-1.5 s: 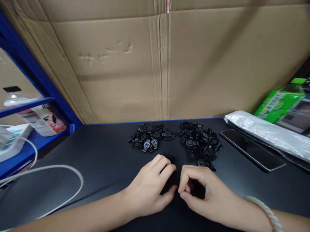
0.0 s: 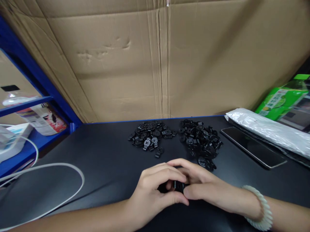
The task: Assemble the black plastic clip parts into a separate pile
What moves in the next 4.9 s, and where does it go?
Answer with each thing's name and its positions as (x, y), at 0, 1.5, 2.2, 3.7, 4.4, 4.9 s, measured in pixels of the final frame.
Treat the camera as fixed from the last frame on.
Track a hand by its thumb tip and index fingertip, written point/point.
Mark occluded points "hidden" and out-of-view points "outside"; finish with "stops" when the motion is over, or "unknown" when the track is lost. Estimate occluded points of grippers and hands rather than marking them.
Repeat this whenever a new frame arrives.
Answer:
black plastic clip: (159, 153) hidden (161, 165) (181, 182) (182, 188) (182, 167)
left hand: (191, 207)/(190, 185) (175, 174)/(183, 167) (167, 166)/(168, 167) (185, 193)/(189, 178) (189, 195)/(196, 187) (171, 165)/(174, 159)
right hand: (186, 199)/(167, 169) (209, 154)/(188, 134) (189, 177)/(177, 169) (186, 195)/(171, 168) (188, 197)/(165, 169) (191, 180)/(171, 154)

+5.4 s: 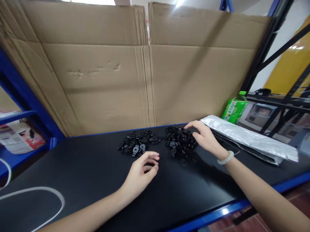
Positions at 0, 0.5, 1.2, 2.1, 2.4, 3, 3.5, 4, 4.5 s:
black plastic clip: hidden hidden hidden hidden hidden (129, 164) (158, 170) (158, 171) (160, 172)
left hand: (158, 165)/(160, 158) (146, 161)/(148, 152) (135, 152)/(135, 146) (138, 158)/(137, 148) (134, 160)/(133, 153) (134, 166)/(131, 164) (157, 178)/(161, 165) (157, 179)/(161, 168) (163, 179)/(163, 168)
right hand: (195, 135)/(185, 130) (196, 124)/(196, 125) (197, 124)/(198, 127) (200, 131)/(194, 131) (200, 132)/(194, 131) (198, 135)/(191, 134) (160, 176)/(159, 179) (159, 174)/(158, 176) (160, 171)/(159, 174)

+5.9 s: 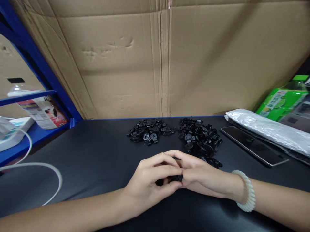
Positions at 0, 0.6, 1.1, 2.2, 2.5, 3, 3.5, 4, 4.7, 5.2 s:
black plastic clip: (176, 178) (177, 179) (176, 177) (191, 138) hidden hidden hidden hidden hidden hidden
left hand: (180, 182)/(187, 175) (179, 180)/(186, 178) (177, 177)/(181, 173) (171, 167)/(185, 166) outside/(221, 206) (189, 191)/(197, 165) (210, 177)/(190, 127) (212, 147)/(197, 122) (173, 165)/(174, 157) (178, 166)/(177, 157)
right hand: (184, 188)/(162, 162) (183, 187)/(156, 155) (185, 189)/(160, 157) (200, 134)/(191, 136) (203, 130)/(192, 131) (222, 114)/(214, 113) (208, 118)/(203, 116) (207, 117)/(202, 115) (205, 133)/(200, 131) (185, 159)/(182, 149)

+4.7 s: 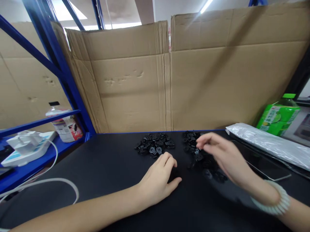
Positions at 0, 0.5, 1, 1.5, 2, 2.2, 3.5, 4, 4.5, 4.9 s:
black plastic clip: (173, 171) (177, 170) (180, 173) (181, 176) (182, 173) (180, 175) (185, 186) (187, 191) (189, 186) (200, 171)
left hand: (178, 177)/(178, 169) (182, 177)/(181, 169) (185, 179)/(185, 168) (186, 181)/(190, 178) (184, 177)/(183, 168) (189, 188)/(185, 171) (196, 202)/(195, 187) (197, 201)/(197, 195) (185, 175)/(187, 173) (181, 178)/(188, 178)
right hand: (204, 146)/(199, 145) (188, 170)/(185, 161) (185, 169)/(179, 160) (182, 178)/(178, 167) (188, 174)/(181, 149) (185, 174)/(180, 156) (194, 199)/(173, 176) (194, 201)/(180, 182) (194, 198)/(173, 169) (203, 175)/(186, 163)

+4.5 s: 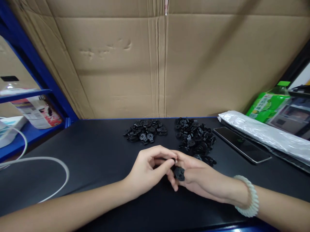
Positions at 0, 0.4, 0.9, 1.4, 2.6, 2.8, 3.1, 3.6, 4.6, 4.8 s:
black plastic clip: (179, 173) (191, 158) hidden hidden hidden hidden hidden hidden hidden hidden
black plastic clip: (150, 137) (150, 137) (150, 137) (163, 154) (178, 178) (182, 173) (187, 161) hidden hidden hidden
black plastic clip: (143, 137) (143, 137) (143, 137) (143, 137) (143, 137) (143, 137) (143, 137) (143, 137) (158, 156) (161, 156)
left hand: (175, 162)/(177, 161) (171, 165)/(178, 166) (172, 174)/(171, 151) (168, 165)/(171, 155) (181, 177)/(186, 177) (178, 175)/(181, 180) (174, 180)/(185, 173) (171, 174)/(169, 152) (164, 159)/(166, 156) (167, 162)/(168, 151)
right hand: (183, 185)/(163, 157) (193, 162)/(177, 151) (193, 157)/(180, 154) (189, 161)/(180, 163) (183, 183)/(165, 163) (186, 181)/(166, 156) (194, 170)/(173, 157) (198, 138)/(187, 128) (191, 155)/(178, 153) (189, 158)/(180, 156)

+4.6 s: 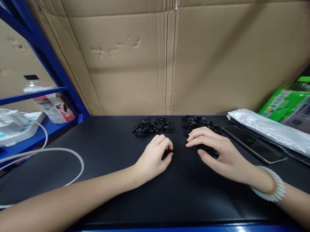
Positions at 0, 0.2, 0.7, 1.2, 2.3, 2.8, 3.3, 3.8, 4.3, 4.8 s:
black plastic clip: (166, 151) (168, 151) (187, 166) (187, 169) (189, 168) (202, 133) hidden hidden hidden hidden
black plastic clip: hidden hidden (159, 137) (159, 137) (159, 137) (162, 139) (164, 142) (182, 152) (186, 154) (187, 158)
left hand: (172, 154)/(174, 151) (174, 157)/(176, 147) (193, 177)/(194, 166) (195, 178)/(198, 168) (183, 169)/(187, 167) (169, 148)/(177, 140) (164, 143)/(169, 139) (177, 154)/(186, 150) (185, 159)/(188, 150) (185, 163)/(193, 157)
right hand: (201, 151)/(188, 148) (198, 154)/(189, 151) (192, 176)/(176, 159) (191, 179)/(176, 163) (193, 176)/(176, 153) (206, 141)/(194, 121) (200, 149)/(186, 137) (183, 153)/(175, 153) (182, 155)/(178, 146) (188, 164)/(178, 148)

